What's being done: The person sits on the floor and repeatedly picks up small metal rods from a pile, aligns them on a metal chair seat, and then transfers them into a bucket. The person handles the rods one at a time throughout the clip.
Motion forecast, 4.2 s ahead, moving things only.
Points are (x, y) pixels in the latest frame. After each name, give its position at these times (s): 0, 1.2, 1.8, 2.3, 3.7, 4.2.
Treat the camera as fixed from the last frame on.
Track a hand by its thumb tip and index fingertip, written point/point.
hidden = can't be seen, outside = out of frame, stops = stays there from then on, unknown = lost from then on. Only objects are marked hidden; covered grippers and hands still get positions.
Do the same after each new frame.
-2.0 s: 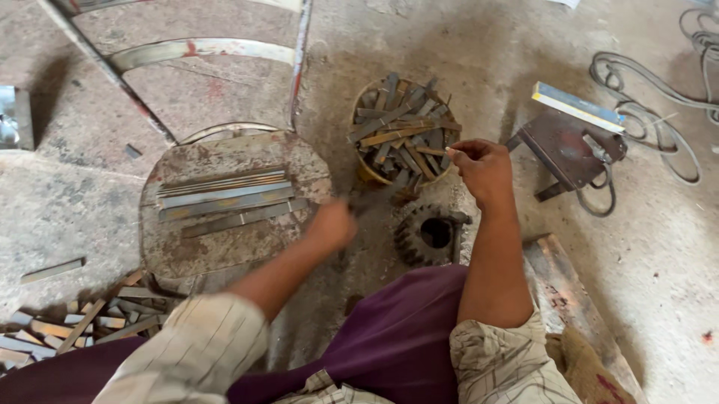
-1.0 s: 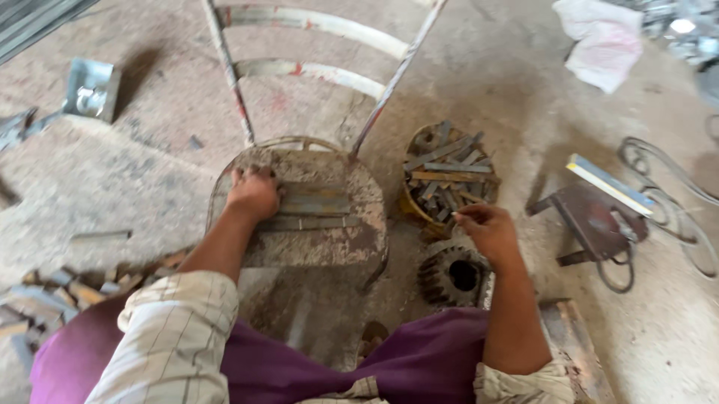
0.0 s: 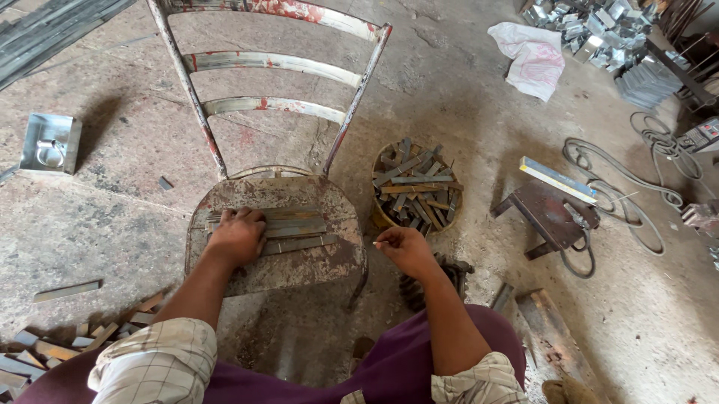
small white chalk piece: (376, 244) (363, 233) (348, 236) (353, 232) hidden (292, 253)
flat grey metal strip: hidden (304, 256) (304, 251) (303, 255) (303, 257) (285, 261)
left hand: (265, 239)/(262, 229) (282, 271)/(281, 257) (275, 263)/(275, 250) (273, 269)/(279, 254) stops
right hand: (378, 245)/(380, 245) (364, 235)/(366, 232) (350, 237)/(351, 236) (351, 234)/(353, 233) (339, 281)/(339, 276) (296, 255)/(292, 251)

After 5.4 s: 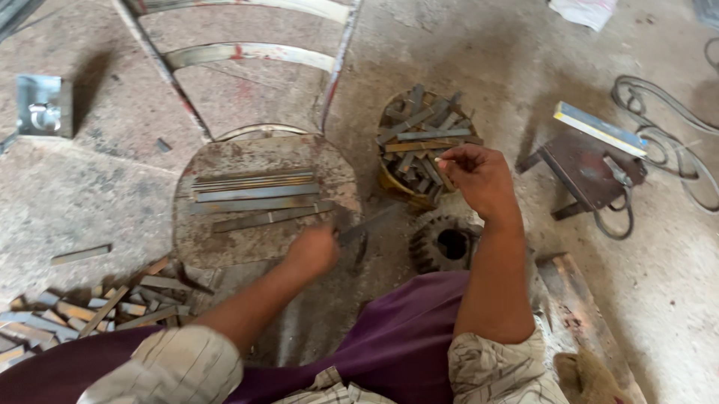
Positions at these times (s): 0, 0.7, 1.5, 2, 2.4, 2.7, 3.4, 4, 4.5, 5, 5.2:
small white chalk piece: (438, 160) (445, 180) (400, 199) (379, 200) (354, 201) (340, 210) (334, 207) (332, 208) (333, 208) (334, 207) (342, 202)
flat grey metal strip: (365, 224) (417, 126) stops
flat grey metal strip: hidden hidden hidden (277, 185) (277, 223) (281, 220) (289, 221) stops
left hand: (333, 243)/(331, 233) (253, 187)/(254, 175) (246, 210)/(248, 201) (251, 205)/(256, 196) (261, 241)/(260, 229) (263, 235)/(267, 220) (274, 233)/(276, 221) (274, 237)/(276, 227) stops
right hand: (440, 162)/(442, 160) (446, 181)/(451, 174) (402, 204)/(406, 198) (381, 202)/(383, 202) (358, 204)/(361, 201) (344, 213)/(347, 209) (334, 210)/(339, 205) (332, 210)/(336, 208) (333, 208)/(336, 206) (339, 207)/(337, 204) (344, 204)/(347, 202)

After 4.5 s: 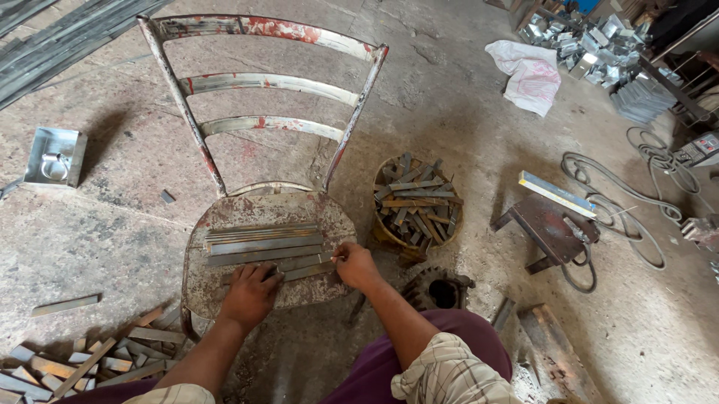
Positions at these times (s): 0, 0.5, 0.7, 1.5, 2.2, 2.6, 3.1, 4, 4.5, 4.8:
small white chalk piece: (335, 258) (336, 257) (342, 253) (325, 262) (302, 269) (287, 274) (297, 260) (315, 233) (473, 184) (459, 197)
flat grey metal strip: (297, 273) (294, 272) (297, 272) (293, 275) (292, 275) hidden hidden (293, 270) (345, 280) (401, 199)
left hand: (278, 286)/(280, 275) (278, 285)/(281, 276) (277, 287)/(281, 277) (279, 285)/(282, 277) (280, 286)/(282, 278) (277, 288)/(277, 278) (278, 286)/(278, 277) (274, 289)/(275, 277) (328, 299)/(326, 288) (380, 218)/(377, 201)
right hand: (334, 258)/(337, 257) (340, 257)/(337, 254) (344, 255)/(346, 253) (329, 264)/(328, 260) (342, 308)/(341, 303) (294, 275)/(291, 271) (291, 277)/(291, 276) (318, 235)/(317, 232) (474, 187)/(477, 186) (462, 199)/(462, 198)

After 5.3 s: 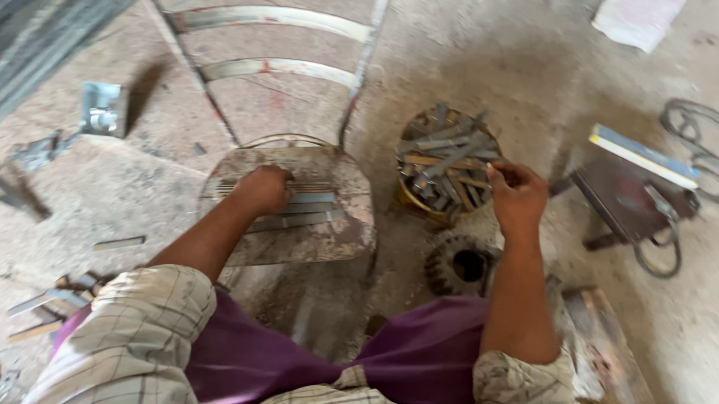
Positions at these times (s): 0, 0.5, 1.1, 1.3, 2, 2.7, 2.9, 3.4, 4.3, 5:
small white chalk piece: (490, 165) (434, 200) (402, 207) (399, 211) (379, 192) (360, 213) stops
flat dark grey metal strip: (298, 209) (298, 209) (298, 209) (298, 211) (306, 238) (302, 227) (301, 228) (306, 230) stops
chalk-marked metal template strip: (290, 221) (290, 221) (290, 221) (290, 221) (290, 221) (277, 220) (274, 221) (276, 226) (279, 221) (285, 221)
left hand: (292, 195)/(291, 178) (283, 205)/(278, 195) (282, 218)/(287, 213) (284, 215)/(288, 208) (297, 245)/(297, 232) (290, 236)/(291, 226) (288, 237)/(291, 227) (290, 243)/(298, 229) stops
right hand: (490, 167)/(492, 168) (436, 203)/(438, 201) (403, 212)/(407, 208) (399, 214)/(403, 211) (380, 196)/(383, 193) (361, 215)/(366, 212) stops

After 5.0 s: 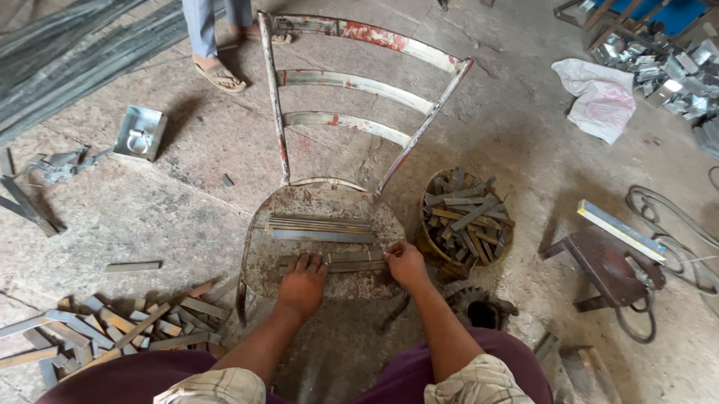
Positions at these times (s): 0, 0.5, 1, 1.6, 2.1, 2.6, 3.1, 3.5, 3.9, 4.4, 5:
small white chalk piece: (386, 254) (383, 263) (382, 259) (374, 261) (364, 263) (353, 265) (334, 263) (335, 263) (350, 272) (374, 287) (483, 255)
flat dark grey metal strip: (339, 267) (339, 267) (335, 266) (335, 266) (334, 266) (335, 266) (333, 267) (333, 266) (334, 265) (335, 264) (464, 215)
left hand: (318, 278)/(322, 264) (319, 278)/(322, 267) (319, 277)/(322, 265) (318, 275)/(322, 263) (317, 276)/(321, 262) (318, 276)/(321, 263) (319, 275)/(324, 265) (319, 275)/(325, 265) (321, 275)/(324, 267) (323, 266)/(324, 258) (424, 229)/(420, 222)
right hand: (387, 254)/(389, 255) (384, 264)/(385, 262) (382, 262)/(385, 258) (376, 263)/(374, 257) (372, 263)/(373, 261) (356, 269)/(357, 264) (339, 267)/(335, 263) (341, 266)/(336, 262) (337, 270)/(338, 268) (378, 290)/(376, 283) (485, 259)/(485, 253)

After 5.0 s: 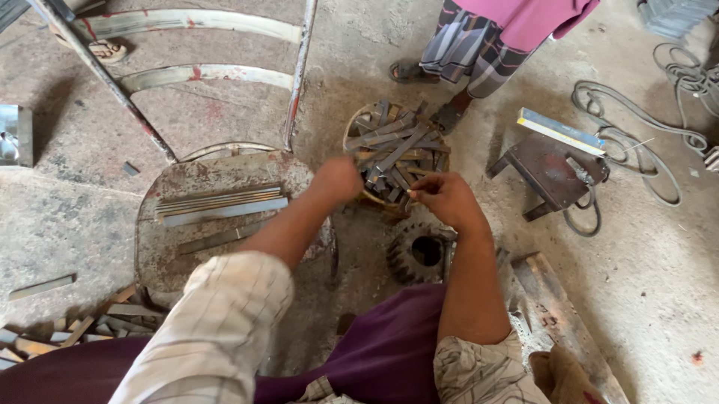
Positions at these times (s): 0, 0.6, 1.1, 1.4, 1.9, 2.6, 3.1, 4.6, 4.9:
small white chalk piece: (411, 192) (400, 206) (369, 217) (340, 225) (320, 215) (309, 206) (311, 207) hidden hidden
flat blue-grey metal strip: (226, 212) (226, 212) (226, 212) (223, 201) (248, 240) (239, 235) stops
chalk-marked metal template strip: (230, 237) (230, 237) (230, 237) (230, 237) (222, 228) stops
rusty orange metal strip: hidden hidden (246, 198) (240, 203) (209, 208) stops
left hand: (354, 176)/(351, 170) (206, 199)/(207, 183) (229, 212)/(228, 207) (229, 215)/(231, 205) (245, 248)/(243, 230) (236, 246)/(234, 228) (238, 249)/(240, 237) stops
right hand: (412, 195)/(413, 189) (400, 207)/(403, 202) (372, 220)/(373, 216) (343, 229)/(347, 225) (323, 219)/(326, 214) (313, 211)/(315, 207) (311, 208)/(314, 204) (297, 218)/(296, 213) (307, 228)/(308, 227)

